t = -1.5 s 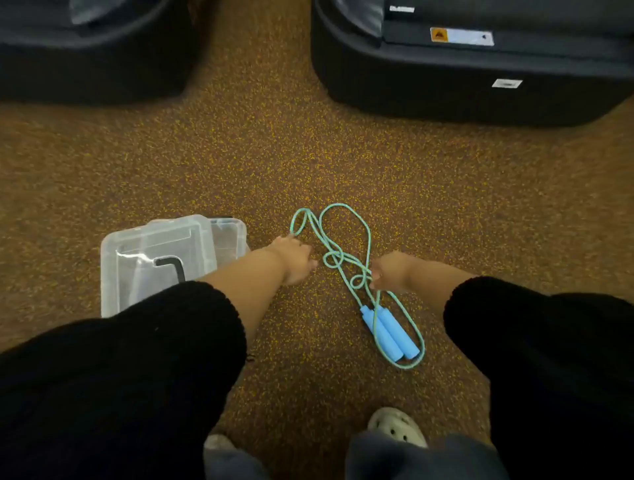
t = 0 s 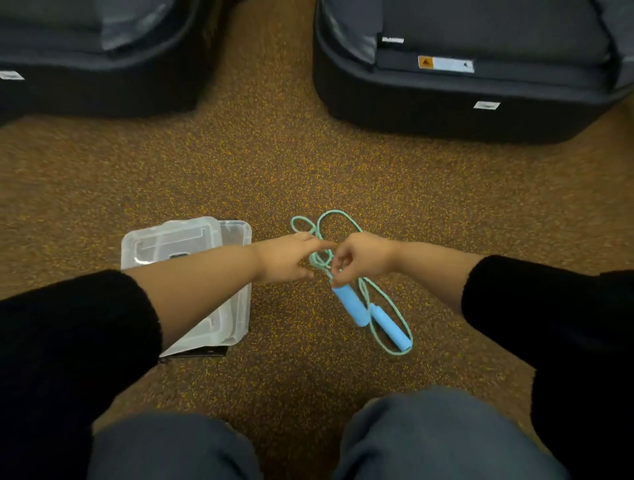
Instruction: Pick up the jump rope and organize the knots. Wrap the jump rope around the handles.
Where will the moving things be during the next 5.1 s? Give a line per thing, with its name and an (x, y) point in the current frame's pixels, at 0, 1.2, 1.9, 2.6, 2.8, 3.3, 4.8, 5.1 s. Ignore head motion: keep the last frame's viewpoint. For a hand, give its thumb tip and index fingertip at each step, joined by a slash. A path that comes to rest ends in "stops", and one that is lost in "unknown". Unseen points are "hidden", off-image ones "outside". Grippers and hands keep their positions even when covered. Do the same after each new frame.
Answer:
green jump rope with blue handles: (352, 295) (363, 222) (304, 252) (310, 234) (315, 225) (310, 226) (290, 208) (285, 209)
left hand: (314, 275)/(330, 240) (234, 34)/(352, 90) (200, 61)/(272, 53) (239, 60)/(302, 94) (227, 56)/(283, 40) (217, 43)/(271, 21) (202, 23)/(276, 36) (216, 24)/(292, 48)
right hand: (332, 283)/(333, 279) (326, 74)/(309, 73) (264, 172)/(247, 172) (284, 187)/(268, 152) (289, 181)/(279, 153) (300, 237)/(300, 234) (285, 250)/(278, 269) (308, 269)/(319, 292)

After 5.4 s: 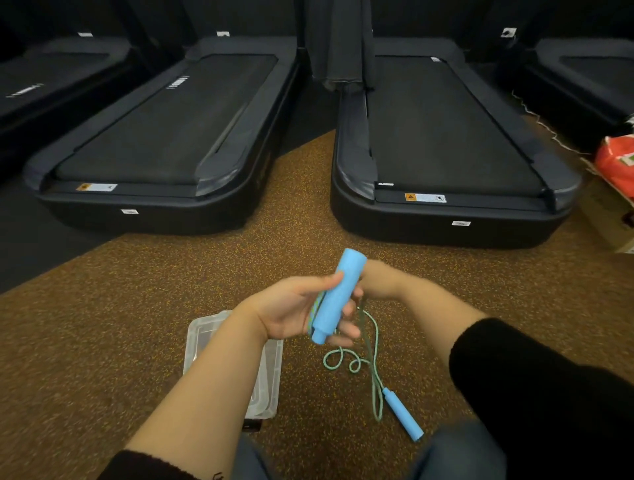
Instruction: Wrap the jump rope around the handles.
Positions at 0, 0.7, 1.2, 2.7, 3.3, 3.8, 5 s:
green jump rope with blue handles: (335, 307) (323, 296) (310, 277) (332, 289) (325, 277) (334, 281) (335, 290)
left hand: (349, 279)/(365, 299) (331, 284)/(335, 286) (300, 241)/(306, 252) (337, 274)/(350, 264) (319, 240)/(335, 237) (335, 243)/(354, 244) (337, 268)/(357, 262)
right hand: (347, 291)/(356, 299) (339, 251)/(340, 255) (365, 261)/(353, 272) (331, 237)/(351, 258) (337, 308)/(353, 331) (333, 340)/(355, 355) (341, 266)/(363, 284)

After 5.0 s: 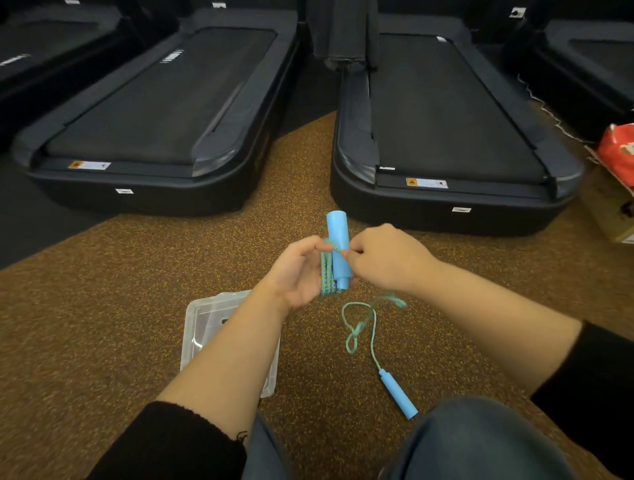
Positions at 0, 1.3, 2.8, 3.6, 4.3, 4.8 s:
green jump rope with blue handles: (337, 272) (352, 305) (337, 256) (355, 282) (342, 270) (336, 259)
left hand: (339, 250)/(360, 245) (362, 300)/(382, 304) (340, 221)/(355, 214) (369, 267)/(386, 268) (349, 259)/(362, 255) (329, 231)/(351, 232)
right hand: (343, 248)/(365, 266) (365, 234)/(369, 248) (332, 329)/(321, 345) (358, 226)/(378, 230) (339, 199)/(350, 218) (337, 281)/(344, 302)

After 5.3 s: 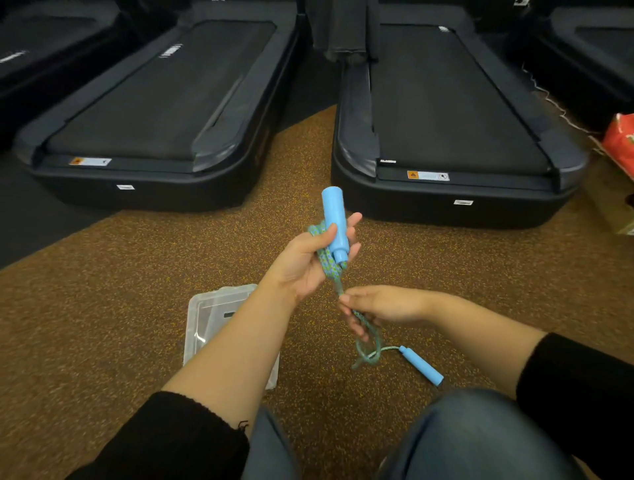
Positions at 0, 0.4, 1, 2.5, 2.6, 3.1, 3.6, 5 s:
green jump rope with blue handles: (335, 249) (350, 263) (354, 278) (322, 247) (320, 245) (336, 249) (344, 288) (328, 261)
left hand: (343, 229)/(359, 217) (359, 253)/(383, 240) (369, 273)/(381, 262) (319, 224)/(334, 217) (317, 221)/(332, 214) (336, 219)/(365, 212) (361, 289)/(375, 286) (312, 238)/(345, 245)
right hand: (337, 298)/(347, 316) (349, 263)/(348, 270) (354, 208)/(367, 225) (340, 300)/(351, 318) (341, 308)/(353, 325) (351, 311)/(355, 324) (342, 232)/(351, 240) (333, 281)/(337, 302)

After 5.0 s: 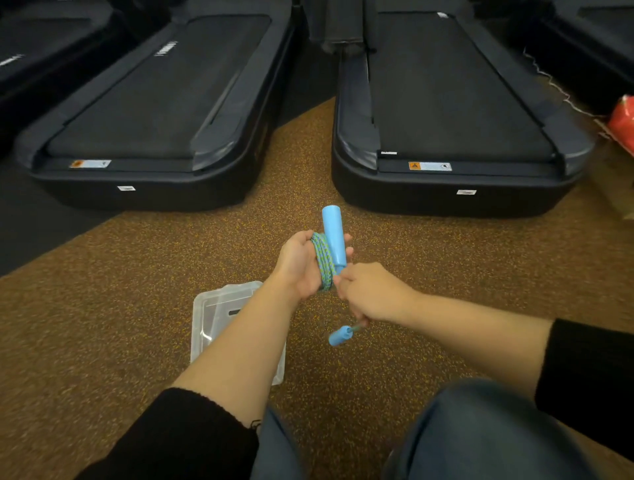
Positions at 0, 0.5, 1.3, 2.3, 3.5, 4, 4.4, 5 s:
green jump rope with blue handles: (331, 255) (328, 255) (342, 262) (340, 263) (324, 258) (320, 254) (329, 246) (337, 251)
left hand: (314, 233)/(348, 239) (330, 234)/(338, 230) (348, 240)/(371, 235) (353, 264)/(363, 253) (322, 224)/(330, 221) (320, 214)/(330, 210) (332, 218)/(349, 217) (346, 234)/(360, 236)
right hand: (337, 275)/(341, 297) (334, 297)/(342, 320) (340, 294)/(352, 304) (347, 218)/(369, 222) (321, 293)/(323, 309) (322, 286)/(322, 302) (344, 264)/(331, 259) (345, 218)/(320, 238)

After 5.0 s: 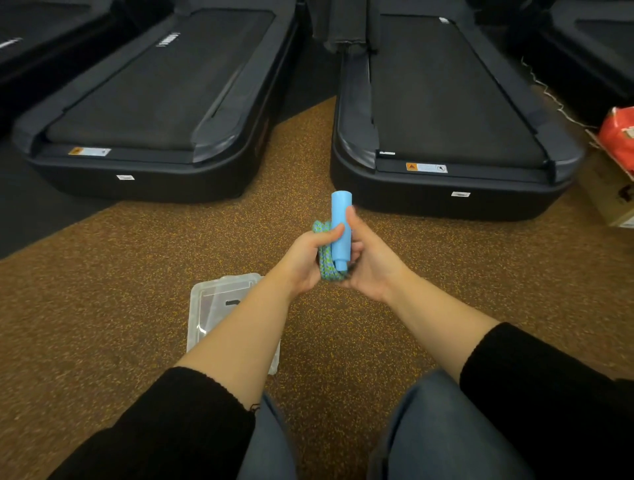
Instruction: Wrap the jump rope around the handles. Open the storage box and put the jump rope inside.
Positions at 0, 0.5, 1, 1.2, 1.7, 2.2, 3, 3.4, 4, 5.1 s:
green jump rope with blue handles: (336, 242) (344, 247) (344, 246) (347, 240) (349, 240) (346, 243) (350, 249) (351, 248) (348, 261) (332, 271)
left hand: (345, 227)/(359, 229) (352, 238)/(370, 236) (361, 231)/(369, 237) (368, 216)/(360, 238) (353, 212)/(330, 229) (333, 212)/(351, 228) (338, 223)/(369, 241) (379, 270)/(361, 249) (358, 269)/(352, 253) (287, 255)/(283, 273)
right hand: (344, 211)/(319, 230) (337, 243)/(321, 240) (331, 254)/(327, 233) (340, 248)/(336, 229) (336, 245)/(332, 226) (331, 247)/(323, 229) (328, 262)/(327, 245) (328, 254)/(327, 247) (327, 260)/(325, 256) (315, 281)/(319, 273)

